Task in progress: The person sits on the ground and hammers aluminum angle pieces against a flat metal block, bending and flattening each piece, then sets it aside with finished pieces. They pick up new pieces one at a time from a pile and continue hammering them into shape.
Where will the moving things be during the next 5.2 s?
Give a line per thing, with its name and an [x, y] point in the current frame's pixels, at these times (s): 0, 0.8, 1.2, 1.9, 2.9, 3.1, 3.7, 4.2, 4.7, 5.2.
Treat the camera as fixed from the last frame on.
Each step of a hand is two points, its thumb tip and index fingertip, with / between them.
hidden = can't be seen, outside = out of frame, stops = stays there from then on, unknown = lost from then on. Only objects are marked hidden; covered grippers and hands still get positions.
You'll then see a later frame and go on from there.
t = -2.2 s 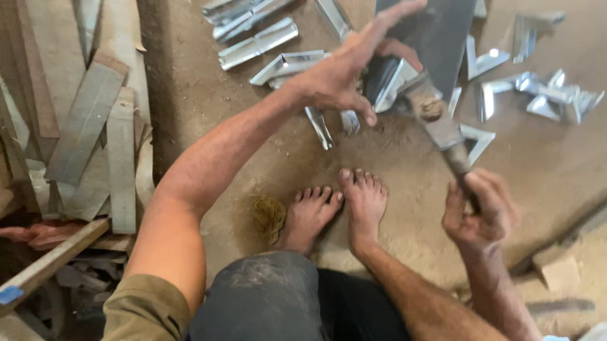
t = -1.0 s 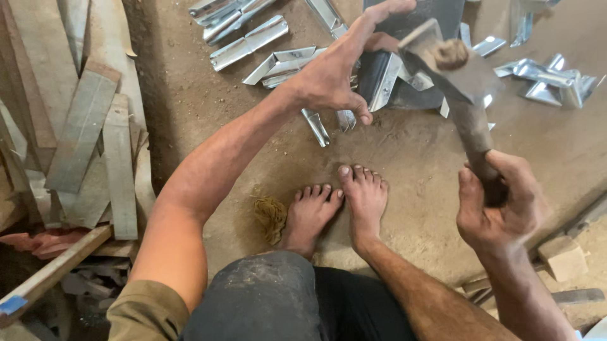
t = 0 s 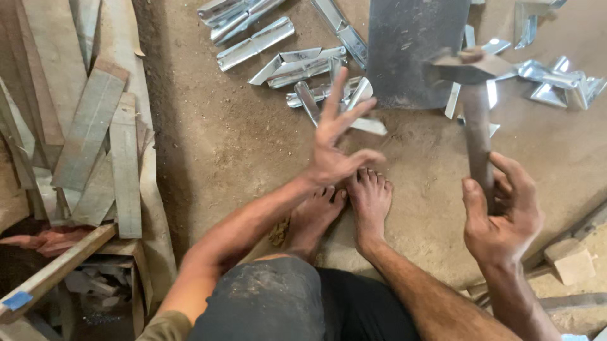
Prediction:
wooden-handled hammer: [476, 123] [409, 133] [456, 148] [437, 142] [389, 142] [389, 142] [389, 142] [388, 180] [407, 145] [405, 157]
aluminum angle piece: [360, 109] [365, 82] [365, 96] [358, 89] hidden hidden hidden hidden hidden hidden
aluminum angle piece: [308, 102] [308, 102] [308, 102] [308, 102] [371, 156] [384, 153] [394, 179] [377, 116] [374, 82] [373, 85]
left hand: [381, 150]/[366, 99] [379, 109]/[359, 46] [377, 115]/[371, 75] [372, 99]/[345, 32] [363, 164]/[371, 111] [379, 126]/[390, 119] [369, 201]/[408, 142] [374, 132]/[358, 68] [380, 115]/[373, 49] [371, 112]/[372, 47]
right hand: [470, 182]/[496, 160] [437, 182]/[446, 164] [460, 203]/[485, 186] [450, 191]/[465, 175] [362, 175]/[371, 153] [382, 177]/[395, 154] [380, 193]/[373, 193] [399, 214]/[407, 204] [423, 195]/[438, 170] [426, 191]/[437, 175]

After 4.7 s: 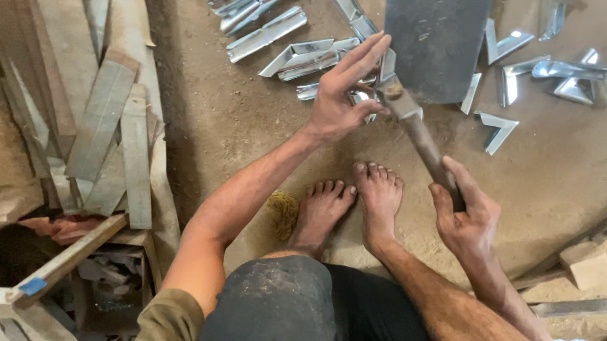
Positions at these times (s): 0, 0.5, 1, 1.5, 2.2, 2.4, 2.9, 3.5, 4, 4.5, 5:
wooden-handled hammer: [421, 140] [419, 152] [428, 140] [530, 131] [530, 147] [528, 136] [545, 131] [489, 111] [491, 141] [492, 109] [488, 74]
aluminum angle piece: [389, 74] [388, 76] [389, 69] [430, 14] [414, 106] [414, 47] [423, 54] [418, 56] [418, 59] [420, 48] [420, 51]
left hand: [393, 108]/[389, 39] [384, 105]/[388, 37] [391, 108]/[393, 33] [426, 59]/outside [411, 157]/[420, 66] [409, 102]/[410, 7] [396, 124]/outside [390, 120]/outside [449, 59]/outside [402, 113]/outside [396, 120]/outside
right hand: [436, 192]/[452, 166] [439, 188]/[451, 172] [449, 185]/[460, 168] [490, 195]/[537, 172] [536, 222]/[573, 185] [527, 207]/[565, 172] [531, 197]/[573, 175] [483, 168]/[509, 145] [488, 175]/[510, 166] [488, 146]/[506, 134] [489, 159]/[523, 122]

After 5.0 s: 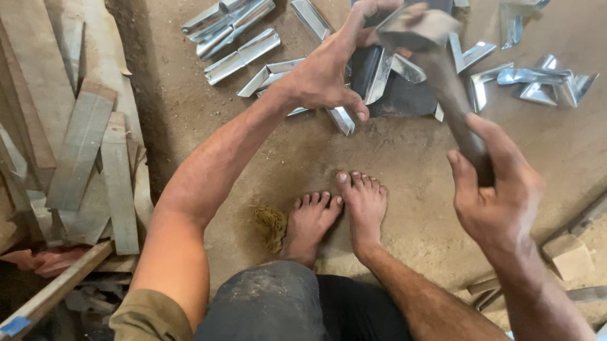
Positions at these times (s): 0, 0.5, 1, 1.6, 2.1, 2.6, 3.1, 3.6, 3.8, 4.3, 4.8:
wooden-handled hammer: [448, 90] [447, 100] [437, 144] [419, 169] [409, 164] [415, 139] [421, 163] [392, 153] [406, 158] [408, 188] [373, 178]
aluminum angle piece: [387, 68] [388, 68] [358, 113] [346, 117] [353, 101] [353, 99] [352, 104] [359, 97] [355, 97] [419, 69] [498, 59]
left hand: [372, 132]/[391, 3] [376, 123]/outside [372, 134]/[362, 99] [360, 135]/[349, 100] [376, 122]/[357, 63] [373, 123]/[346, 62] [373, 126]/[358, 73] [375, 133]/[365, 56] [377, 120]/[364, 51] [363, 85]/[361, 39] [334, 103]/[323, 77]
right hand: [462, 165]/[488, 130] [459, 152]/[482, 124] [446, 195]/[467, 170] [441, 209]/[460, 192] [435, 201]/[447, 186] [437, 187]/[448, 169] [438, 203]/[455, 186] [427, 193]/[430, 175] [429, 192]/[436, 173] [421, 223]/[435, 209] [393, 197]/[396, 182]

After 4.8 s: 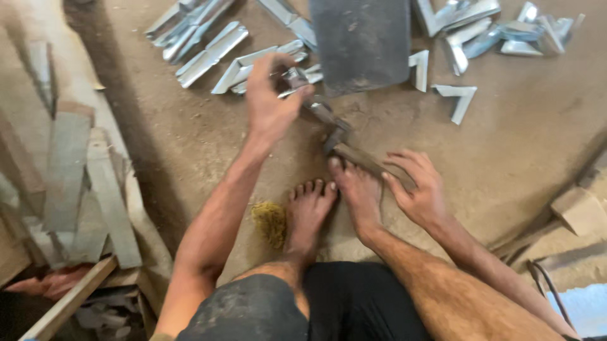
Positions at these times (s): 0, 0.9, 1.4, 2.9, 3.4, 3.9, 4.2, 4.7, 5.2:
wooden-handled hammer: [365, 161] [365, 161] [365, 161] [365, 161] [422, 183] [387, 130] [380, 127] [453, 111] [460, 117]
aluminum angle piece: [311, 99] [181, 65] hidden [366, 163] [335, 91] [331, 72] [333, 70] [354, 4] [366, 102]
left hand: [311, 89]/[295, 64] [183, 68]/[175, 35] [172, 87]/[178, 35] [364, 184]/[358, 125] [353, 107]/[320, 26] [358, 105]/[324, 31] [349, 106]/[317, 39] [366, 57]/outside [365, 143]/[365, 80]
right hand: [387, 176]/[388, 161] [387, 168]/[387, 153] [388, 169]/[385, 153] [384, 180]/[379, 168] [427, 213]/[438, 196] [414, 167]/[423, 141] [417, 166]/[425, 145] [453, 166]/[487, 138] [497, 189]/[518, 145]

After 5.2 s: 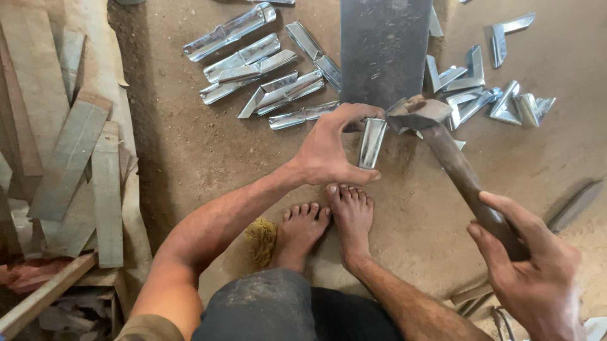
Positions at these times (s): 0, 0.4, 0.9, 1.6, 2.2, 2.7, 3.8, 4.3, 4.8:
wooden-handled hammer: [455, 169] [466, 147] [431, 124] [431, 153] [436, 141] [428, 116] [416, 158] [382, 162] [419, 163]
aluminum angle piece: [373, 140] [378, 81] [373, 92] [372, 88] [371, 84] [370, 88] [346, 124] [343, 113] [342, 128]
left hand: [367, 177]/[374, 122] [362, 152]/[370, 46] [363, 153]/[383, 42] [360, 144]/[381, 34] [361, 145]/[369, 32] [359, 148]/[378, 34] [359, 139]/[346, 102] [364, 133]/[344, 70] [356, 140]/[344, 101]
right hand: [477, 236]/[498, 200] [473, 207]/[498, 174] [437, 170]/[454, 151] [442, 184]/[455, 177] [445, 168]/[457, 166] [442, 180]/[465, 155] [428, 212]/[445, 191] [414, 202]/[413, 185] [429, 210]/[443, 196]

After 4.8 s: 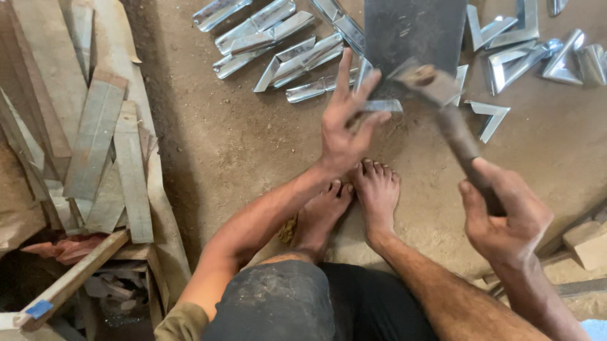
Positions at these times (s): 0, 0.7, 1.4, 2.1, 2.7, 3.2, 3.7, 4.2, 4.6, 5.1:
wooden-handled hammer: [455, 133] [438, 127] [388, 159] [380, 143] [372, 126] [412, 180] [429, 137] [424, 130] [418, 141] [426, 124]
aluminum angle piece: [366, 97] [358, 82] [410, 71] [469, 60] stops
aluminum angle piece: [315, 90] [315, 90] [326, 86] [379, 147] [391, 171] [373, 92] [369, 87] [370, 85] [370, 76] [370, 83]
left hand: [382, 109]/[369, 66] [367, 91]/[336, 24] [305, 108]/[299, 105] [378, 115]/[391, 118] [383, 188]/[397, 133] [387, 115]/[369, 37] [389, 113]/[371, 31] [385, 112]/[367, 34] [388, 107]/[371, 30] [388, 111]/[372, 31]
right hand: [465, 185]/[482, 169] [457, 182]/[468, 166] [408, 184]/[410, 169] [384, 176]/[395, 164] [396, 185]/[387, 171] [435, 218]/[448, 203] [444, 185]/[461, 168] [450, 184]/[463, 167] [449, 185]/[459, 170] [450, 180]/[463, 162]

